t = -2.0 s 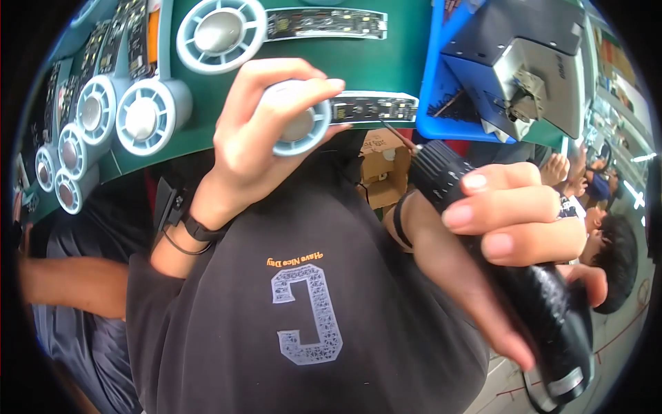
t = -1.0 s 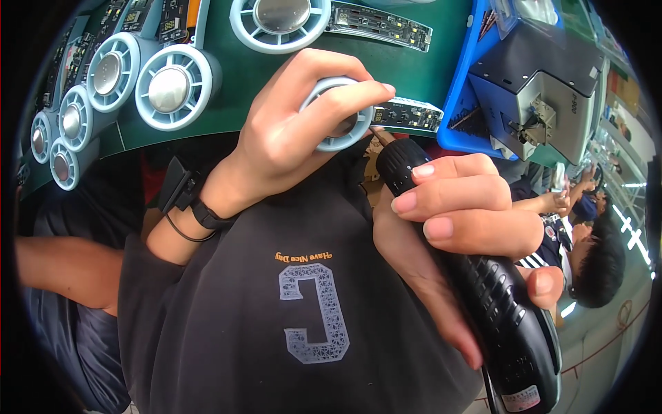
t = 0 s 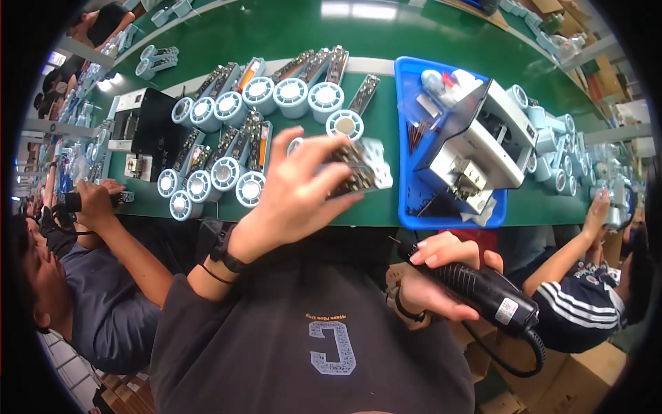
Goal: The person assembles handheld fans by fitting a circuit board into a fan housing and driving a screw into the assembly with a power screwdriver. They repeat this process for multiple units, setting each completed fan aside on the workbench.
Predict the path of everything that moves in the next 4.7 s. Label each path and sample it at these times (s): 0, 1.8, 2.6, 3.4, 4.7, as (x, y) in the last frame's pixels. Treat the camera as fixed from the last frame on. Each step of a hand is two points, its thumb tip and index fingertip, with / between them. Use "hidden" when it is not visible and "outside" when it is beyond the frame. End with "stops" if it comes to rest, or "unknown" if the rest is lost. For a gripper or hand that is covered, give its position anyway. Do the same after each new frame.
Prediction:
black power screwdriver: (474, 287) (536, 203) (436, 216) (436, 215) (430, 213)
light blue handheld fan with circuit board: (353, 112) (344, 186) (335, 178) stops
left hand: (351, 195)/(344, 174) (327, 208)/(338, 190) (335, 203)/(345, 187) (336, 205)/(344, 187) (341, 207)/(348, 187)
right hand: (473, 338)/(492, 247) (566, 262)/(555, 158) (463, 290)/(451, 158) (456, 285)/(453, 156) (450, 266)/(449, 154)

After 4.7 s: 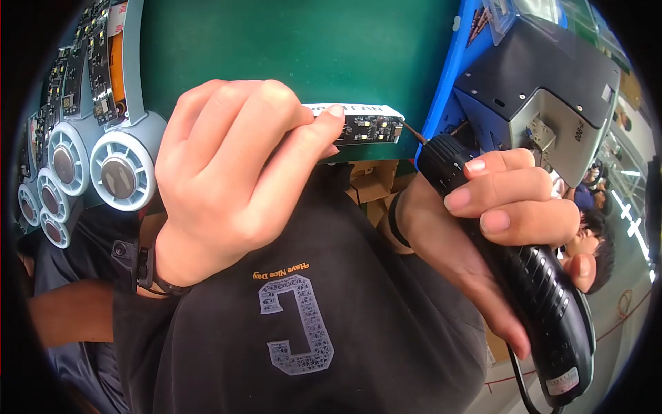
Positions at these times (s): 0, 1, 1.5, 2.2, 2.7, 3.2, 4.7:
black power screwdriver: (517, 264) (553, 264) (504, 276) (500, 281) (482, 281) (512, 257) (550, 273)
light blue handheld fan with circuit board: (333, 126) (315, 119) (325, 124) (325, 128) (321, 128) stops
left hand: (305, 135)/(329, 107) (288, 129)/(313, 100) (290, 127)/(314, 102) (292, 131)/(316, 108) (290, 134)/(313, 111) (289, 134)/(314, 110) (298, 143)/(326, 108)
right hand: (515, 375)/(613, 262) (548, 359)/(616, 278) (495, 387)/(601, 274) (478, 397)/(602, 281) (472, 378)/(568, 284) (517, 347)/(577, 255) (556, 360)/(600, 293)

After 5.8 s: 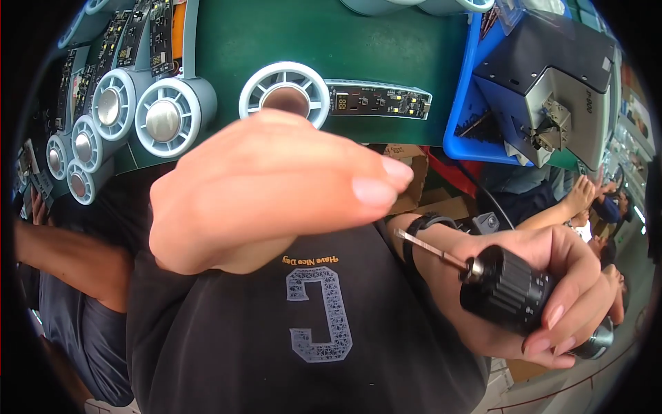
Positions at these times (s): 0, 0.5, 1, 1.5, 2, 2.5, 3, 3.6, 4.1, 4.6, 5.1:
black power screwdriver: (522, 295) (523, 296) (521, 283) (533, 254) (528, 228) (494, 260) (549, 208) (608, 230) (533, 286) (489, 287) (478, 295)
light blue handheld fan with circuit board: (329, 100) (329, 100) (329, 100) (368, 101) (338, 99) (346, 101) (333, 94) (349, 106) (368, 104) (359, 108) (358, 107)
left hand: (338, 196)/(374, 166) (337, 257)/(415, 198) (370, 277)/(425, 189) (334, 119)/(361, 47) (328, 100)/(352, 15) (331, 103)/(353, 29) (346, 114)/(348, 46) (349, 114)/(342, 49) (370, 116)/(384, 55) (365, 122)/(376, 67) (366, 121)/(378, 73)
right hand: (564, 373)/(580, 332) (567, 365)/(551, 340) (567, 362)/(552, 340) (534, 402)/(621, 311) unknown

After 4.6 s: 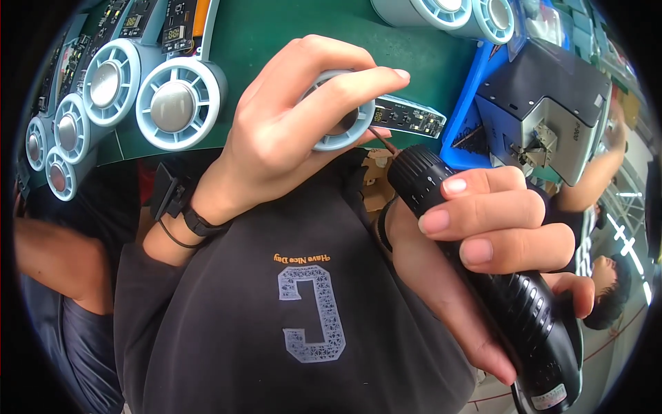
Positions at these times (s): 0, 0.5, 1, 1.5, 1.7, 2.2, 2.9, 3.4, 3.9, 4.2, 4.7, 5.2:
black power screwdriver: (491, 279) (487, 286) (536, 283) (538, 253) (545, 255) (550, 262) (578, 230) (546, 268) (541, 242) (536, 233) stops
light blue handheld fan with circuit board: (372, 112) (372, 111) (354, 77) (317, 38) stops
light blue handheld fan with circuit board: (491, 18) (491, 18) (491, 18) (491, 18) outside outside (344, 117) (366, 108) (368, 124) stops
left hand: (370, 125)/(399, 77) (373, 124)/(399, 83) (323, 84)/(364, 56) (334, 79)/(378, 33) (443, 59)/(504, 37) (477, 53)/(523, 31) (278, 182)/(308, 180) (359, 135)/(391, 116) (356, 132)/(379, 120) (351, 135)/(385, 115) stops
right hand: (482, 394)/(605, 291) (469, 399)/(596, 288) (517, 365)/(601, 268) (540, 317)/(578, 253) (540, 315)/(583, 249) (539, 322)/(586, 267) (567, 301)/(616, 219) (544, 350)/(605, 271) (539, 347)/(605, 241) (540, 334)/(601, 218) (533, 326)/(597, 217) (539, 330)/(593, 196)

